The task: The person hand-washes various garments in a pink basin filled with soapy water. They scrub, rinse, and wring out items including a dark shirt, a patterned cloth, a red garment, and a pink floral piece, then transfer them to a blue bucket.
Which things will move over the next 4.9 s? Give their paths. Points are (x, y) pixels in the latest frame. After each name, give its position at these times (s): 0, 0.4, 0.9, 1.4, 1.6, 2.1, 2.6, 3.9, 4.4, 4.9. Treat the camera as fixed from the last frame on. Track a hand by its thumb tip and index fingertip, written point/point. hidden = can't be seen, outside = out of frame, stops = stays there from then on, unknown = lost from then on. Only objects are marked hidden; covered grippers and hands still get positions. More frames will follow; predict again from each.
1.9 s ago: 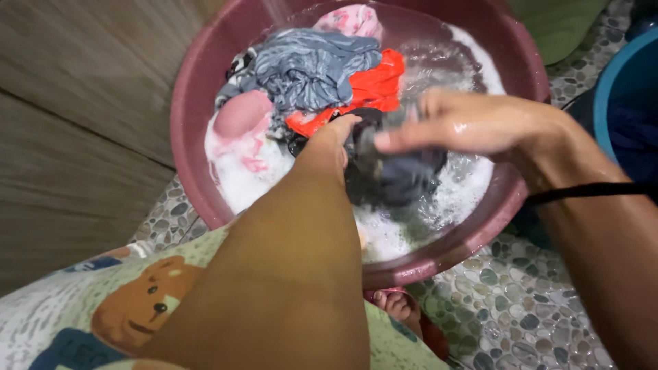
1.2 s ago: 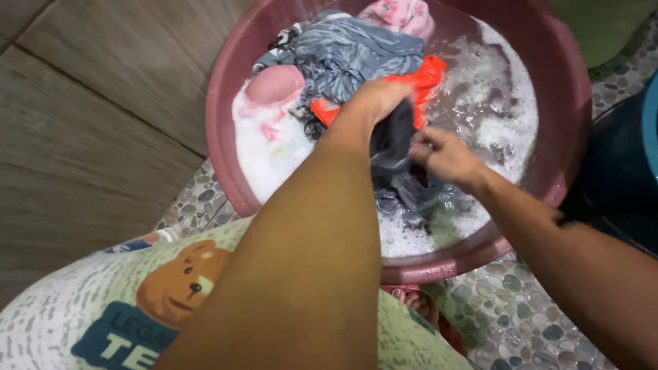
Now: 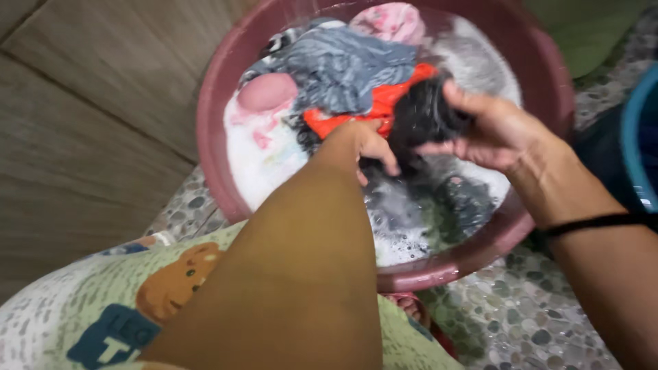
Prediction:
small dark charcoal garment: (424, 115) (439, 116) (440, 88) (564, 71) hidden hidden hidden hidden hidden hidden
dark grey floral garment: (452, 203) (452, 203) (452, 203) (452, 203) (452, 203) (432, 213) (559, 117) (497, 146) (496, 132) (428, 219)
left hand: (396, 167)/(390, 150) (467, 106)/(458, 85) (431, 39)/(435, 56) (482, 27)/(480, 66) (421, 71)/(413, 83) (409, 110)/(398, 121) (423, 115)/(415, 133) (416, 195)/(419, 117) (456, 102)/(436, 49) (424, 170)/(416, 92)
right hand: (458, 91)/(428, 100) (473, 91)/(435, 113) (450, 51)/(449, 60) (566, 43)/(583, 41) (579, 81)/(623, 69) (427, 187)/(418, 192) (649, 7)/outside (539, 96)/(519, 87) (530, 98)/(503, 101) (437, 190)/(428, 168)

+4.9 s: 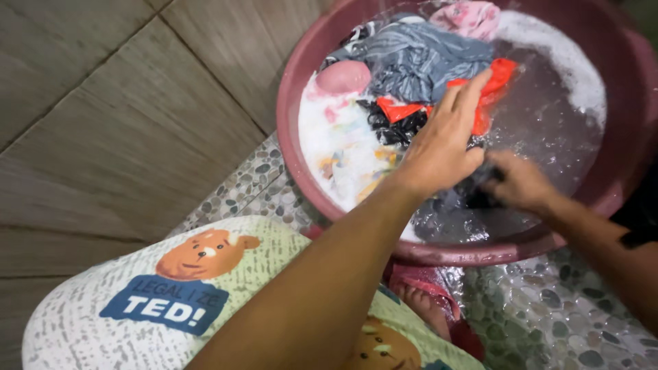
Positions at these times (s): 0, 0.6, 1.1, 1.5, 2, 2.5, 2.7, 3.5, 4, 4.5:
dark grey floral garment: (475, 190) (505, 135) (448, 198) (436, 174) (486, 151) (489, 133) (478, 122) (499, 100) (450, 84) (441, 79)
left hand: (475, 153)/(482, 71) (480, 188)/(466, 112) (434, 224)/(436, 194) (421, 224)/(417, 148) (451, 224)/(451, 144) (440, 137)/(418, 91) (468, 124)/(440, 53) (532, 41)/(460, 20) (440, 73)/(445, 72) (427, 59)/(424, 67)
right hand: (482, 184)/(476, 160) (546, 129)/(531, 95) (448, 213)/(438, 201) (457, 159)/(450, 154) (557, 109)/(534, 98) (584, 118)/(555, 128) (536, 101)/(510, 100) (542, 62)/(517, 53) (460, 125)/(483, 54) (459, 99)/(464, 90)

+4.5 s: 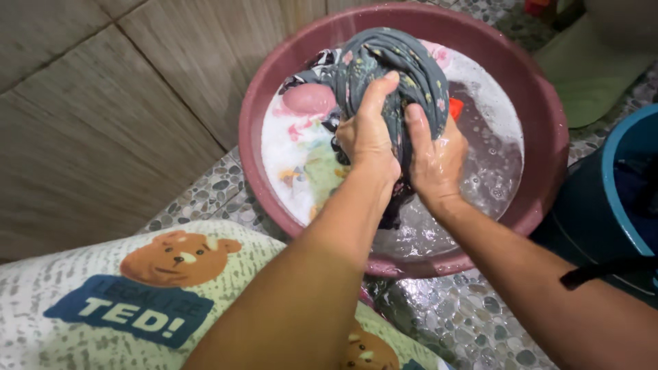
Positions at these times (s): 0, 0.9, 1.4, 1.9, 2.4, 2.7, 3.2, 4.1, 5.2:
dark grey floral garment: (399, 92) (432, 92) (435, 94) outside outside hidden hidden hidden hidden
orange and white striped cloth: (335, 187) (335, 187) (335, 187) (335, 187) (335, 187) (335, 187) (392, 209) (407, 140) (417, 139)
left hand: (387, 76)/(385, 84) (426, 72)/(432, 75) (426, 69)/(420, 70) outside/(595, 40) (416, 107)/(411, 96) (345, 127)/(343, 117) (354, 162)/(350, 160) (401, 90)/(411, 108) (401, 87)/(414, 98)
right hand: (414, 112)/(418, 107) (490, 82)/(452, 76) (489, 83)/(452, 76) (652, 118)/(623, 107) (499, 151)/(495, 140) (341, 221)/(314, 187) (417, 201)/(417, 205) (430, 125)/(409, 119) (419, 98)/(426, 106)

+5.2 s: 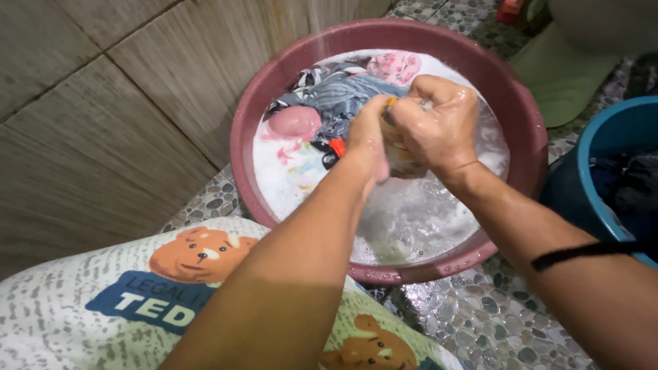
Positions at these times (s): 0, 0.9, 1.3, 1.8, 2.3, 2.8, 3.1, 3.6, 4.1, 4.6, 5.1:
orange and white striped cloth: (403, 139) (480, 137) outside hidden hidden hidden hidden hidden hidden hidden hidden
yellow and blue tie-dye garment: (303, 170) (303, 170) (303, 170) (303, 170) (366, 184) (349, 139) (330, 128) (370, 195) (357, 218) (372, 135) (373, 203)
left hand: (388, 95)/(401, 105) (463, 82)/(450, 99) (420, 114)/(411, 115) (317, 131)/(320, 138) (326, 149)/(321, 147) (357, 137)/(360, 129) (334, 91)/(333, 50) (305, 165)/(314, 143) (344, 180)/(344, 145) (363, 159)/(358, 143) (358, 192)/(357, 153)
right hand: (405, 103)/(411, 111) (515, 115)/(486, 113) outside/(621, 153) (337, 172)/(316, 154) (384, 219)/(388, 215) (405, 158)/(391, 147) (402, 188)/(395, 168) (425, 200)/(429, 194) (388, 221)/(386, 229) (457, 108)/(435, 102) (399, 233)/(398, 243)

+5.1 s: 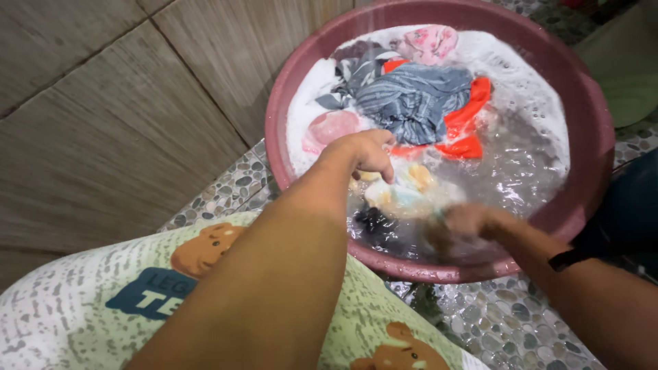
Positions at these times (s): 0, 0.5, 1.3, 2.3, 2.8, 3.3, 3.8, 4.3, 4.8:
yellow and blue tie-dye garment: (416, 197) (479, 107) (456, 84) (427, 78) (440, 109) (445, 122) (424, 116) (485, 116) outside
left hand: (390, 181)/(392, 139) (396, 148)/(399, 126) (428, 51)/(426, 18) (354, 50)/(396, 59) (443, 60)/(437, 41) (443, 54)/(446, 52) (419, 64)/(404, 64) (478, 43)/(473, 63) (397, 91)/(394, 97)
right hand: (430, 229)/(428, 239) (588, 49)/(535, 62) (420, 146)/(431, 103) (440, 120)/(438, 61) (453, 147)/(424, 99) (432, 167)/(415, 117) (411, 162)/(436, 94) (454, 158)/(510, 109) (499, 176)/(505, 159)

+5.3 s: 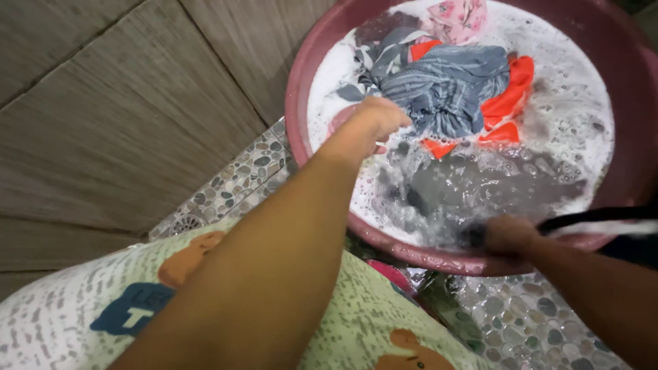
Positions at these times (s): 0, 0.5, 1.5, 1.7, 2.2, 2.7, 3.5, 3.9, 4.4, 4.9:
small black garment: (473, 234) (549, 161) hidden outside hidden hidden hidden hidden hidden hidden
blue-grey garment: (447, 90) (447, 90) (447, 90) (447, 90) (442, 98) (462, 112) (426, 176) (414, 178) (418, 199) (504, 151)
left hand: (412, 122)/(406, 121) (433, 158)/(426, 146) (480, 43)/(491, 76) (445, 61)/(438, 71) (411, 89)/(418, 96) (423, 91)/(424, 97) (397, 104)/(392, 112) (391, 124)/(378, 116) (397, 163)/(391, 152) (430, 142)/(421, 120)
right hand: (467, 244)/(466, 241) (526, 95)/(499, 106) (580, 63)/(553, 68) outside (453, 106)/(453, 76) (444, 167)/(448, 166) (464, 178)/(454, 175) (462, 185)/(453, 167) (451, 158)/(439, 171) (590, 129)/(592, 129)

